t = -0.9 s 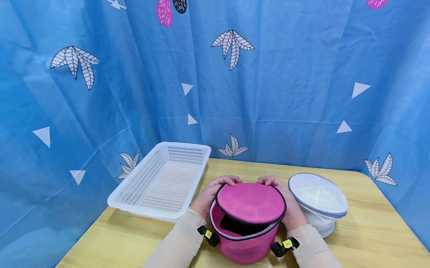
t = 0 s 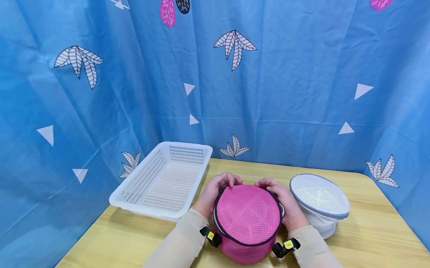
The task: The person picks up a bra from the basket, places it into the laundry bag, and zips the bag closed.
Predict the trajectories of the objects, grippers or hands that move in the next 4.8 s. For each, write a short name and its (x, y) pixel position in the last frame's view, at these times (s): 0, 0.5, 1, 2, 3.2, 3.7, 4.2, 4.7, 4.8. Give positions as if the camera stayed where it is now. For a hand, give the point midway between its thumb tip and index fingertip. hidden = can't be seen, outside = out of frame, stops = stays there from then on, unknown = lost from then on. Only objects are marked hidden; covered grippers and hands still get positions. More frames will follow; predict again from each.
pink mesh laundry bag: (247, 222) (249, 225) (250, 228) (246, 226) (256, 226) (251, 229) (248, 231) (243, 211) (244, 212)
left hand: (229, 182) (243, 189) (244, 196) (240, 191) (242, 193) (247, 193) (244, 196) (228, 177) (229, 177)
right hand: (261, 186) (257, 185) (251, 191) (253, 190) (264, 182) (255, 187) (251, 190) (261, 180) (262, 179)

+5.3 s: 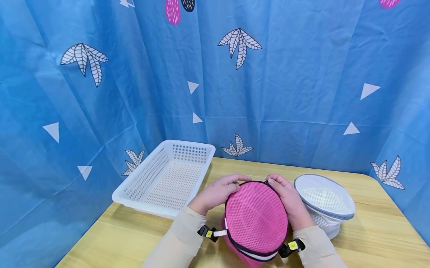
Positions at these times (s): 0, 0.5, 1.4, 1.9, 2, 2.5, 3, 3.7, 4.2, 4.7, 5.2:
pink mesh laundry bag: (256, 222) (254, 228) (249, 233) (247, 230) (247, 226) (251, 219) (256, 229) (249, 233) (249, 233) (248, 232) (245, 219)
left hand: (243, 184) (245, 191) (250, 200) (245, 192) (242, 188) (239, 182) (245, 195) (250, 198) (248, 197) (248, 195) (236, 183)
right hand: (265, 180) (258, 185) (250, 193) (253, 190) (255, 187) (263, 181) (259, 186) (250, 193) (251, 192) (252, 192) (259, 185)

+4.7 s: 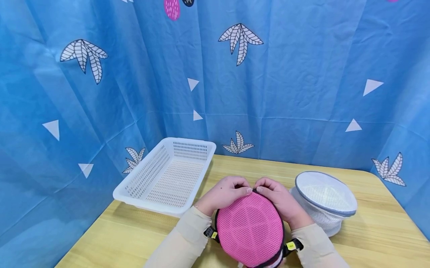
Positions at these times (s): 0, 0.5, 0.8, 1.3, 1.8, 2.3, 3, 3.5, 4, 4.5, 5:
pink mesh laundry bag: (249, 229) (246, 216) (250, 207) (255, 213) (253, 222) (251, 226) (250, 228) (247, 212) (253, 215) (254, 223) (251, 228)
left hand: (249, 192) (237, 181) (234, 176) (242, 178) (246, 187) (248, 191) (249, 194) (236, 178) (240, 182) (242, 190) (250, 191)
right hand: (253, 189) (260, 182) (265, 176) (265, 177) (259, 184) (254, 188) (252, 189) (262, 178) (264, 177) (260, 180) (253, 187)

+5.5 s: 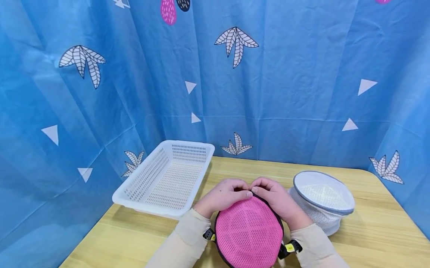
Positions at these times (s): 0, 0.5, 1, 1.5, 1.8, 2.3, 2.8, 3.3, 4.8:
pink mesh laundry bag: (249, 231) (247, 227) (247, 214) (256, 223) (254, 227) (252, 231) (251, 233) (249, 227) (253, 235)
left hand: (249, 196) (245, 192) (238, 180) (246, 188) (247, 192) (249, 196) (246, 198) (242, 190) (249, 200)
right hand: (248, 190) (251, 188) (260, 178) (259, 180) (254, 184) (250, 190) (248, 192) (254, 184) (252, 192)

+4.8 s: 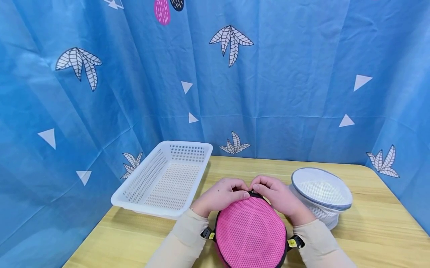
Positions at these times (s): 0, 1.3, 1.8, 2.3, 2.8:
pink mesh laundry bag: (251, 232) (253, 229) (252, 232) (249, 228) (247, 214)
left hand: (247, 197) (247, 193) (248, 198) (245, 193) (233, 182)
right hand: (250, 189) (253, 184) (248, 188) (249, 188) (260, 175)

